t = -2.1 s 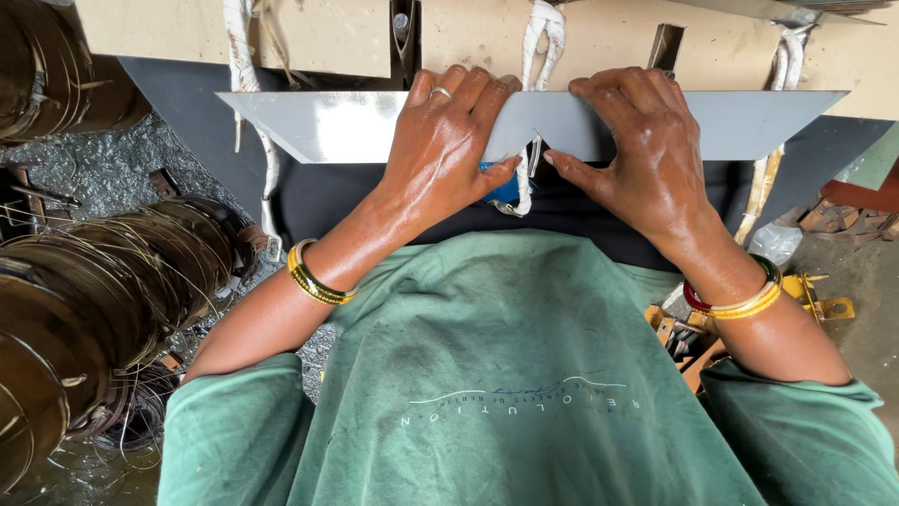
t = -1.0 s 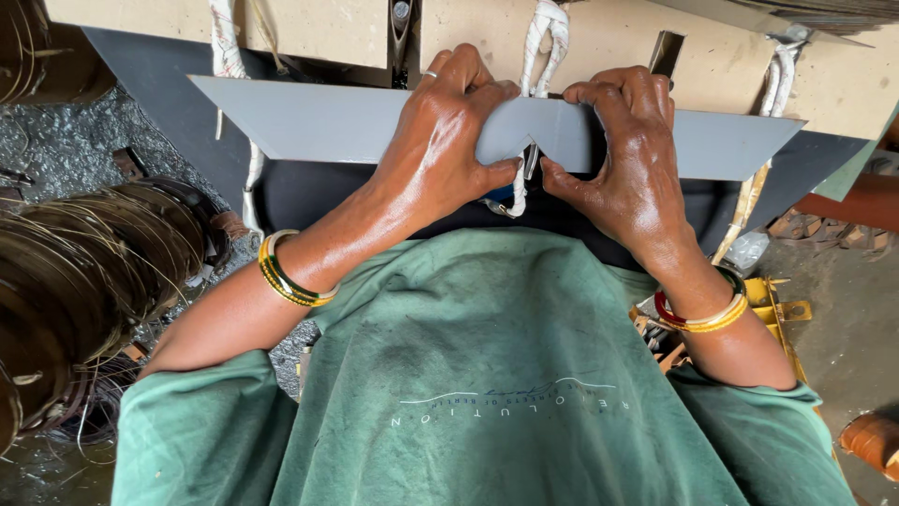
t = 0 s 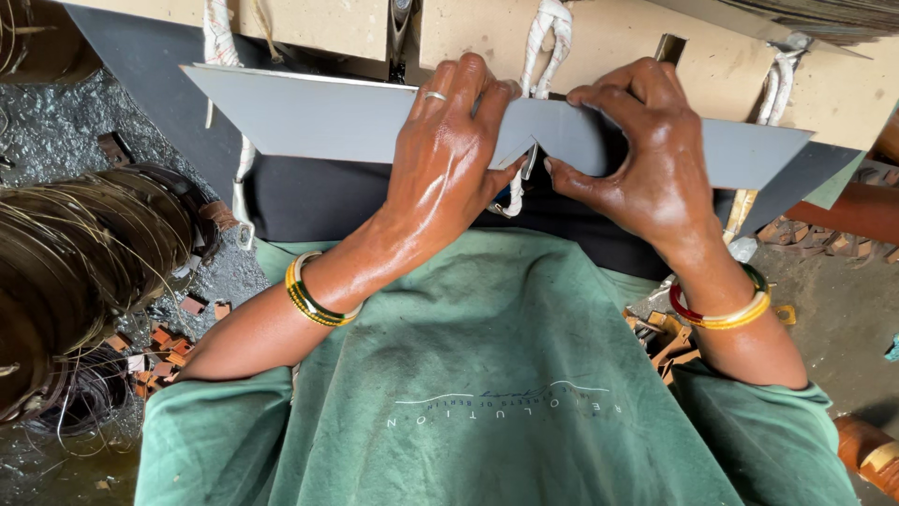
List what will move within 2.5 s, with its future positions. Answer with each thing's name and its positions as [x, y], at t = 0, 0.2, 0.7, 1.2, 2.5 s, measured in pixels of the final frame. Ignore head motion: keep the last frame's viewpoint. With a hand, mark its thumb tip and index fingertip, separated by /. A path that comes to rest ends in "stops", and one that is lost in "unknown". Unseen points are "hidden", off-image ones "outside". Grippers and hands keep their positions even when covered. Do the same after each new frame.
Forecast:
thin grey metal lamination sheet: [537, 122] [537, 123] [540, 122] [543, 123] [706, 10]
left hand: [509, 168]/[510, 90] [520, 178]/[510, 94] [532, 182]/[516, 93] [528, 167]/[527, 86] [502, 29]/[498, 11]
right hand: [562, 164]/[581, 106] [558, 166]/[579, 105] [547, 165]/[577, 103] [561, 163]/[585, 106] [812, 94]/[858, 69]

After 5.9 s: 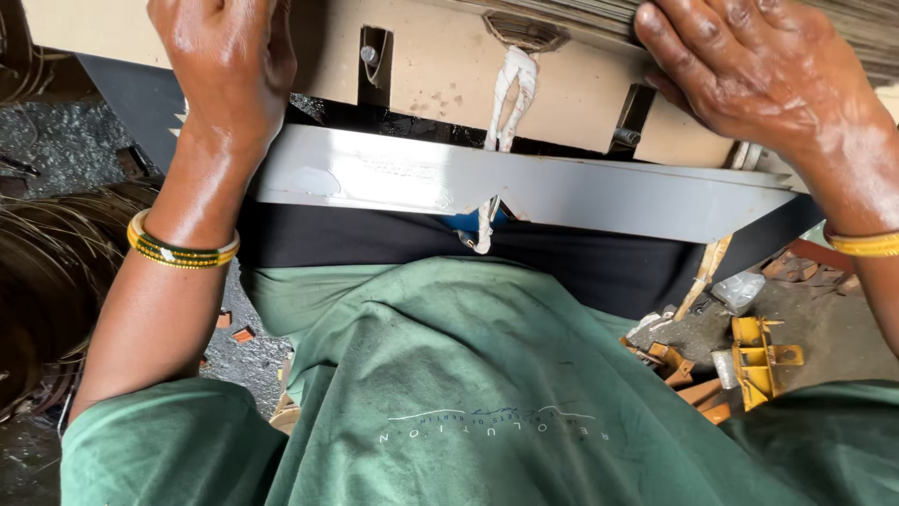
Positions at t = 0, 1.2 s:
right hand: [673, 73]/[650, 17] [547, 196]/[561, 138]

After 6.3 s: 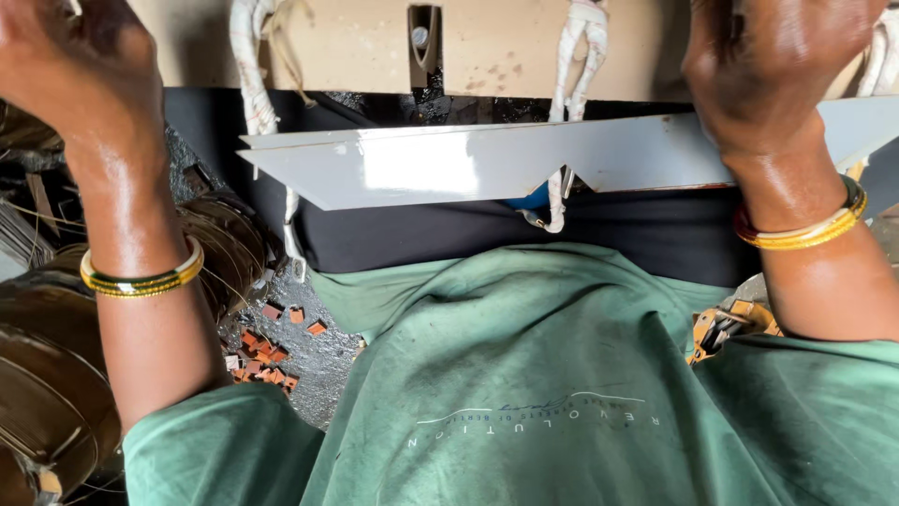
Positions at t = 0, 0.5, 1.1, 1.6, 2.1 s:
left hand: [80, 17]/outside outside outside outside [446, 20]/outside
right hand: [740, 17]/[737, 21] [729, 8]/outside outside [714, 79]/[686, 41] [760, 14]/outside

